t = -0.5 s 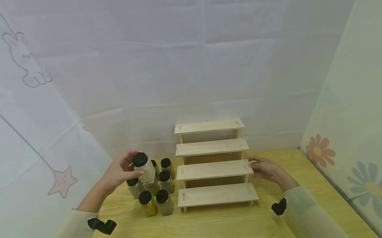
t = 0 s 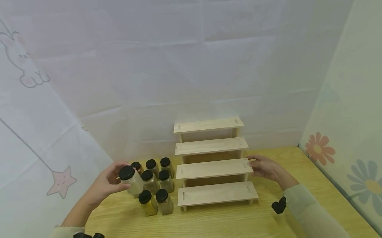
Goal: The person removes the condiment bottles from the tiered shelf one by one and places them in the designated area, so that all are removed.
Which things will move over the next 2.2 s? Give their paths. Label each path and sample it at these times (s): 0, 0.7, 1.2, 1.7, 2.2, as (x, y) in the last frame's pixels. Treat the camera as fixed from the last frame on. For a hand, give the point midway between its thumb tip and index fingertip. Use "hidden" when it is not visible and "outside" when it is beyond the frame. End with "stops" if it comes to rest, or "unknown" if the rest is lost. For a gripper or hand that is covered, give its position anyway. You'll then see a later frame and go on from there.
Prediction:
black-lidded glass jar of white seasoning: (131, 180) (125, 192) (125, 198) (128, 204) (130, 207)
left hand: (125, 176) (118, 188) (118, 194) (122, 199) (123, 202)

